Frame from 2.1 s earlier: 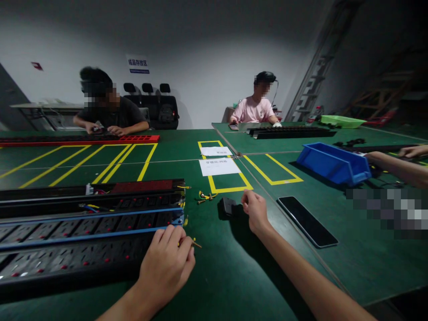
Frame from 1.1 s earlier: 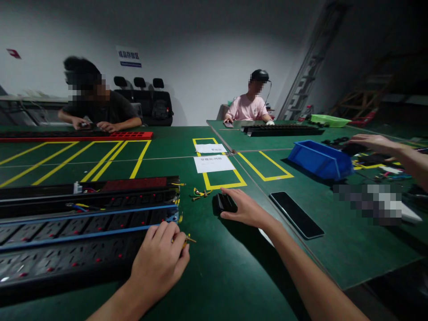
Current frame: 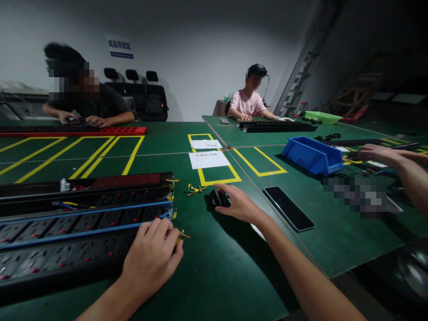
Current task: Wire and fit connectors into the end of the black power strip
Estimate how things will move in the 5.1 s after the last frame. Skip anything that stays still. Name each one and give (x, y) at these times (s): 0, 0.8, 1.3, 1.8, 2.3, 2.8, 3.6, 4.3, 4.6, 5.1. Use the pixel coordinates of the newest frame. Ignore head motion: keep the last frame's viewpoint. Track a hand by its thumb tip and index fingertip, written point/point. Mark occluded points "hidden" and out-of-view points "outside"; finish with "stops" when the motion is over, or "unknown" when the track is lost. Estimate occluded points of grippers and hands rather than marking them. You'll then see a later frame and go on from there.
black socket connector block: (225, 199) (227, 186) (227, 187) (226, 195) stops
black socket connector block: (217, 198) (219, 187) (217, 188) (218, 196) stops
right hand: (218, 208)/(213, 186) (220, 193)/(219, 181) (219, 197)/(219, 182) (217, 207)/(217, 186) (217, 208)/(217, 187) (218, 206)/(218, 185) (219, 204)/(219, 189) stops

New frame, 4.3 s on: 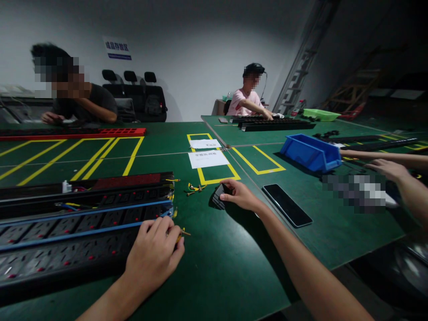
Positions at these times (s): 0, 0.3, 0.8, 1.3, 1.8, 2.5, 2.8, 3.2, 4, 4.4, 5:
right hand: (220, 196)/(219, 185) (220, 197)/(219, 183) (218, 199)/(218, 181) (219, 198)/(219, 182) (217, 204)/(214, 184) (219, 205)/(212, 187) (221, 204)/(214, 187) (222, 204)/(212, 186) (223, 203)/(218, 183) (220, 207)/(218, 187) (220, 207)/(221, 189)

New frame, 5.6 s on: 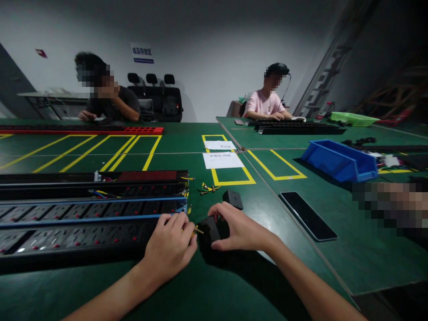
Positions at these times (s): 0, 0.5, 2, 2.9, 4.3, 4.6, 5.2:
black socket connector block: (211, 232) (209, 234) (200, 232) (199, 232) (197, 237) stops
right hand: (215, 248)/(210, 220) (210, 246)/(197, 220) (202, 234)/(193, 214) (207, 226)/(203, 231) (216, 219)/(207, 214) (217, 218)/(207, 214) (218, 222)/(205, 220)

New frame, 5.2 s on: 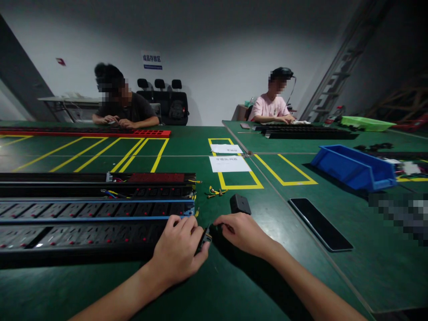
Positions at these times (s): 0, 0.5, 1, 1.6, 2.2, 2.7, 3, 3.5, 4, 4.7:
right hand: (226, 226)/(213, 224) (230, 220)/(219, 216) (229, 222)/(217, 220) (230, 222)/(220, 225) (233, 221)/(223, 223) (235, 219)/(227, 225) (237, 218)/(231, 226) (236, 218)/(229, 224) (236, 220)/(226, 224) (240, 220)/(230, 223)

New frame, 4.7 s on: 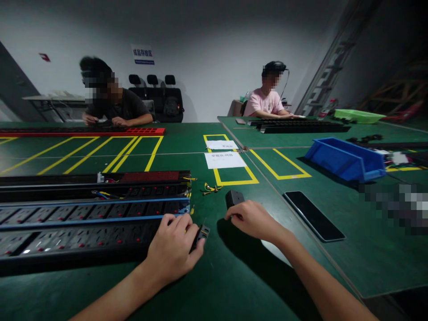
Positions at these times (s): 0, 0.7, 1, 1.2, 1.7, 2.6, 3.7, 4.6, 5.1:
left hand: (201, 238)/(196, 235) (201, 237)/(195, 235) (201, 237)/(197, 232) (200, 235)/(197, 232) (197, 236)/(194, 243) (198, 235)/(191, 248) (216, 187)/(215, 188) (211, 185)/(210, 187) (210, 186)/(209, 188)
right hand: (236, 215)/(225, 220) (243, 200)/(234, 190) (248, 206)/(237, 188) (243, 207)/(235, 188) (240, 206)/(235, 191) (238, 205)/(235, 193) stops

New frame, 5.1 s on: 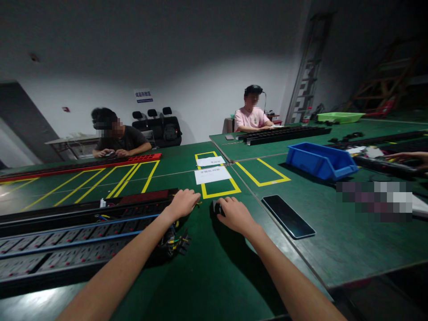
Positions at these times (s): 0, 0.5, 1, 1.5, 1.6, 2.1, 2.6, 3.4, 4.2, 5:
short yellow wire: hidden (192, 196) (177, 196) (166, 207) (166, 210) (168, 216) (174, 218) (177, 219) (179, 221) (180, 221)
left hand: (196, 200)/(196, 202) (193, 193)/(193, 193) (174, 203)/(174, 204) (161, 207)/(165, 207) (160, 208)/(164, 209) (166, 213)/(168, 216) (171, 215)/(176, 217) (172, 218)/(174, 220) (174, 218)/(179, 218) (179, 220)/(179, 221)

